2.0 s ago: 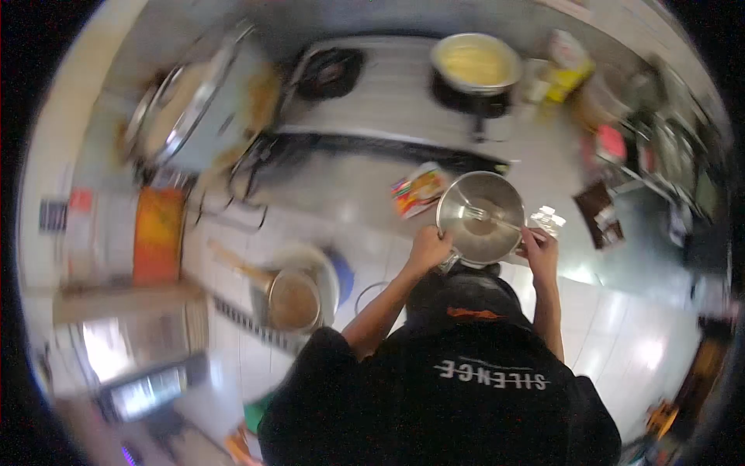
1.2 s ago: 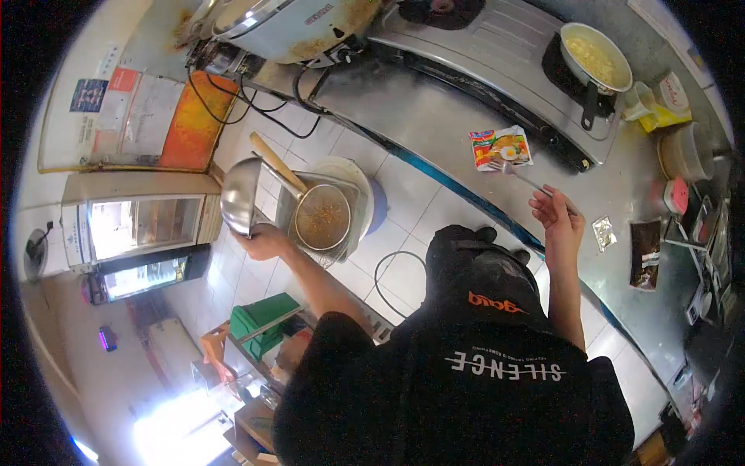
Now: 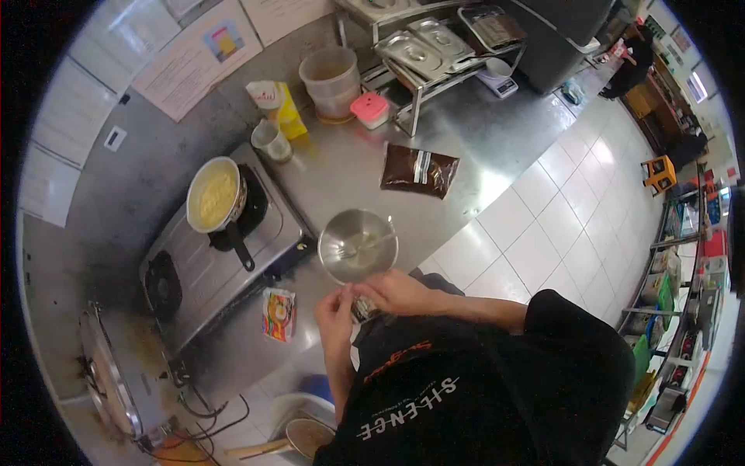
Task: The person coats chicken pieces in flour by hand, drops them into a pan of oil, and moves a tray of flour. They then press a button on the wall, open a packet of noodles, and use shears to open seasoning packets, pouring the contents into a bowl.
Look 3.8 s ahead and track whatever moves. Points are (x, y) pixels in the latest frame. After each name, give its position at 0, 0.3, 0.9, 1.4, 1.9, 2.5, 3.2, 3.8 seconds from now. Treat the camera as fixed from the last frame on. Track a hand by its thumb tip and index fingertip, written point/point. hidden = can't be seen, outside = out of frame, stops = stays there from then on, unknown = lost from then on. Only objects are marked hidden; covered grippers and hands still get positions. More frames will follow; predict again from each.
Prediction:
clear sauce and oil sachet: (363, 309) (370, 320) (384, 303) (364, 336) hidden hidden outside hidden
left hand: (349, 289)/(355, 293) (358, 300)/(360, 297) (367, 299)/(370, 297) (346, 325)/(352, 322) (395, 290)/(406, 289) (556, 401)/(556, 408) outside outside
right hand: (363, 291)/(370, 293) (370, 301)/(381, 303) (377, 290)/(383, 285) (358, 329)/(364, 331) (422, 336)/(425, 335) (550, 442)/(541, 437) outside outside

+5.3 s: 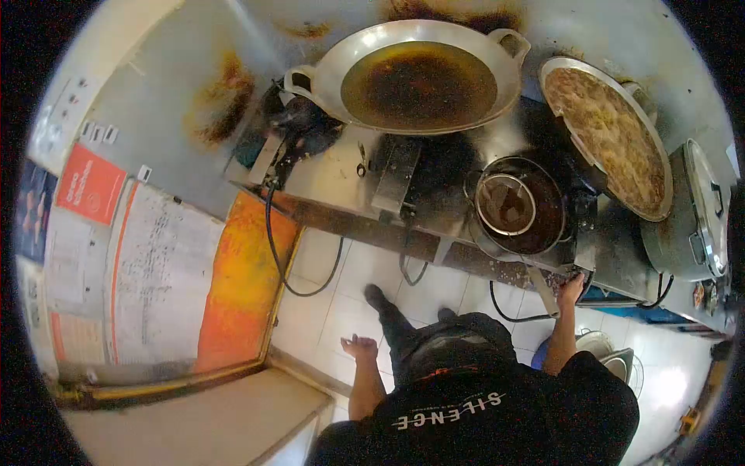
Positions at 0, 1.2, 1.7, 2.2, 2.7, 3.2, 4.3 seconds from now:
black-handled scissors: (362, 161) hidden (364, 331) outside outside hidden hidden
left hand: (339, 340)/(352, 337) (265, 274)/(272, 280) (326, 269)/(328, 280) (511, 392)/(500, 401) outside unknown
right hand: (582, 274)/(574, 270) (362, 171)/(372, 167) (359, 342)/(361, 333) outside outside unknown

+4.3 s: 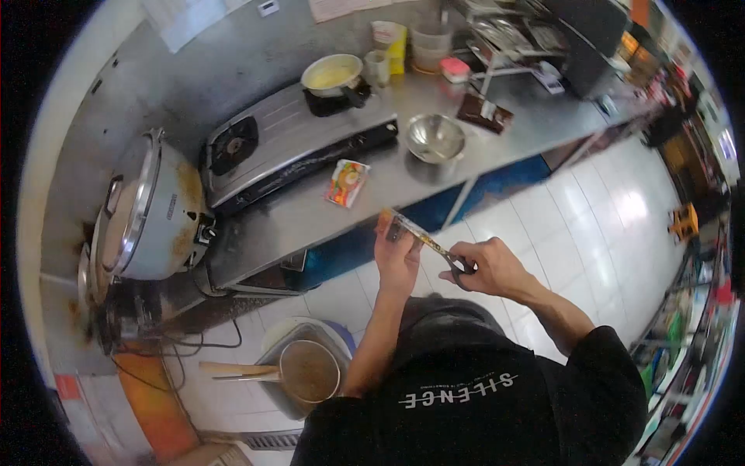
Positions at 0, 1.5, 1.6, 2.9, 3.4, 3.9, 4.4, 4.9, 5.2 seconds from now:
clear sauce and oil sachet: (392, 226) (355, 145) (348, 144) (447, 136) stops
black-handled scissors: (440, 250) (404, 152) (404, 168) (396, 180) stops
left hand: (411, 237)/(396, 213) (362, 146)/(362, 139) (348, 149)/(349, 144) (444, 133)/(443, 133) (445, 136)/(440, 134) (440, 137)/(444, 149) stops
right hand: (448, 277)/(458, 259) (400, 154)/(406, 152) (404, 170)/(411, 167) (446, 143)/(443, 149) stops

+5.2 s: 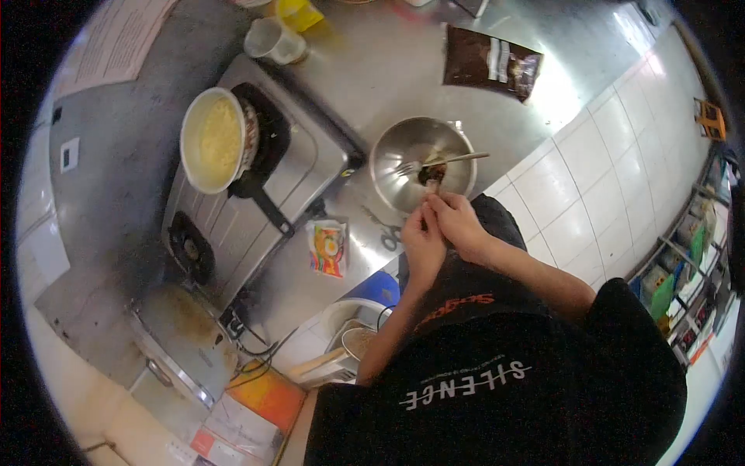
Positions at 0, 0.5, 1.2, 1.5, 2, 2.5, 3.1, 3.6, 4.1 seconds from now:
clear sauce and oil sachet: (432, 190) (373, 212) hidden hidden hidden hidden hidden hidden hidden
colorful instant noodle packet: (328, 248) (325, 247) (317, 277) (329, 276) (326, 270) (325, 285) (318, 258) stops
left hand: (430, 206)/(434, 213) (328, 243)/(326, 247) (310, 287)/(308, 272) (320, 286)/(315, 271) (322, 283)/(329, 274) (328, 281)/(321, 270) (308, 275)/(303, 267) (324, 337)/(322, 337) (458, 365)/(455, 370)
right hand: (433, 193)/(426, 201) (383, 218)/(383, 211) (321, 275)/(322, 269) (330, 280)/(331, 273) (334, 272)/(331, 265) (324, 293)/(314, 288) (445, 217)/(449, 201) (377, 263)/(378, 255) (401, 287)/(391, 274)

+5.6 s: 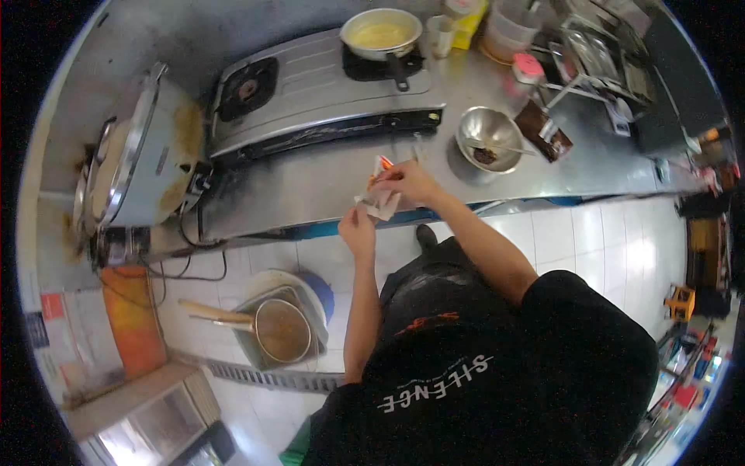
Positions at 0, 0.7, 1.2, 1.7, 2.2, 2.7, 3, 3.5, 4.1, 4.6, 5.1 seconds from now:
stainless steel bowl: (489, 140) (489, 140) (489, 140) (582, 110) (480, 142) (473, 138) stops
metal fork: (498, 147) (498, 147) (498, 147) (594, 123) (490, 154) (482, 150) stops
silver foil seasoning sachet: hidden hidden hidden (509, 149) (509, 149) (509, 141) (531, 153) (485, 154) (436, 199) (377, 201) (360, 188)
colorful instant noodle packet: (381, 190) (388, 163) (339, 172) (332, 169) stops
left hand: (362, 205)/(367, 209) (369, 177)/(369, 189) (339, 195)/(343, 199) (334, 241)/(334, 240) (380, 219)/(377, 215) (434, 173)/(430, 170) (484, 158)/(480, 151) (485, 151)/(485, 147) (350, 183)/(350, 176) (379, 203)/(384, 196) (364, 191)/(365, 187)
right hand: (380, 185)/(385, 183) (393, 144)/(397, 137) (491, 167)/(499, 176) (593, 143)/(591, 143) (492, 167)/(490, 166) (513, 149)/(520, 140) (530, 159)/(538, 151) (512, 153)/(511, 149) (444, 177)/(445, 181) (392, 187)/(399, 191) (416, 188)/(423, 179)

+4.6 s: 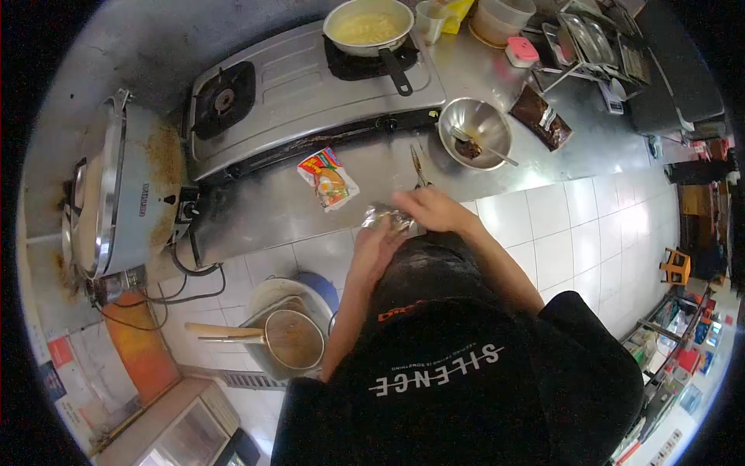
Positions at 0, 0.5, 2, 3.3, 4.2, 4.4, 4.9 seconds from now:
silver foil seasoning sachet: (385, 219) (365, 204) (403, 180) (469, 138) (473, 140) (477, 142) (431, 161)
black-handled scissors: (419, 172) (414, 182) (432, 192) (413, 166) stops
left hand: (388, 220)/(391, 210) (370, 209)/(370, 202) (404, 200)/(403, 189) (464, 138)/(460, 138) (466, 141)/(464, 138) (469, 141)/(469, 132) (386, 158)/(381, 150)
right hand: (401, 205)/(408, 206) (420, 194)/(426, 182) (432, 207)/(439, 201) (478, 147)/(479, 142) (484, 140)/(482, 134) (484, 138)/(483, 135) (438, 153)/(440, 147)

